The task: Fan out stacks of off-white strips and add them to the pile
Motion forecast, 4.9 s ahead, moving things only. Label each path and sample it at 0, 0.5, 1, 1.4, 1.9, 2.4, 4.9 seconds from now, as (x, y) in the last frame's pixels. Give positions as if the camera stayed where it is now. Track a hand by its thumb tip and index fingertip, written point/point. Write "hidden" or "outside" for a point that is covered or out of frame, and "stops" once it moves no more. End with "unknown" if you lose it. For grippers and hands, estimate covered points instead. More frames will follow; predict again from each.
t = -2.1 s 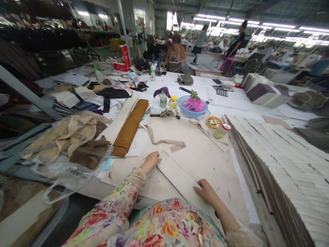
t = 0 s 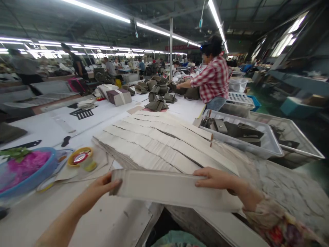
stack of off-white strips: (176, 190) (216, 148) (205, 147) (205, 145) (207, 146) (210, 148) hidden
left hand: (119, 179)/(123, 174) (181, 133)/(178, 133) (176, 132)/(175, 131) (176, 131)/(175, 131) (190, 137)/(191, 135) (191, 139)/(192, 137) unknown
right hand: (198, 184)/(192, 184) (224, 144)/(221, 149) unknown

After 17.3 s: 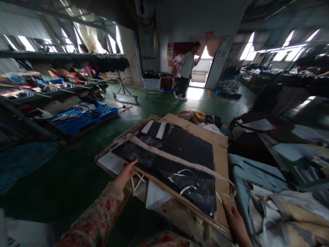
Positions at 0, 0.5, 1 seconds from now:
cardboard sheet with black panels: (172, 161) (173, 168) (166, 161)
left hand: (139, 160)/(138, 159) (132, 161)/(130, 162) (133, 157)/(131, 159)

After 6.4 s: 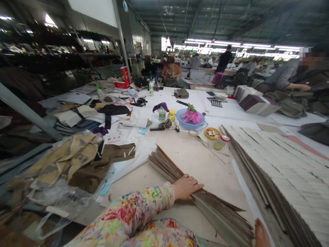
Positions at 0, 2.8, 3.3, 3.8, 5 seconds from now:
stack of off-white strips with brown backing: (198, 196) (179, 178) (177, 180) (177, 179) (173, 180)
left hand: (196, 202)/(204, 186) (170, 165)/(178, 169) (168, 165)/(168, 162) (168, 161)/(163, 152) (158, 170)/(161, 166)

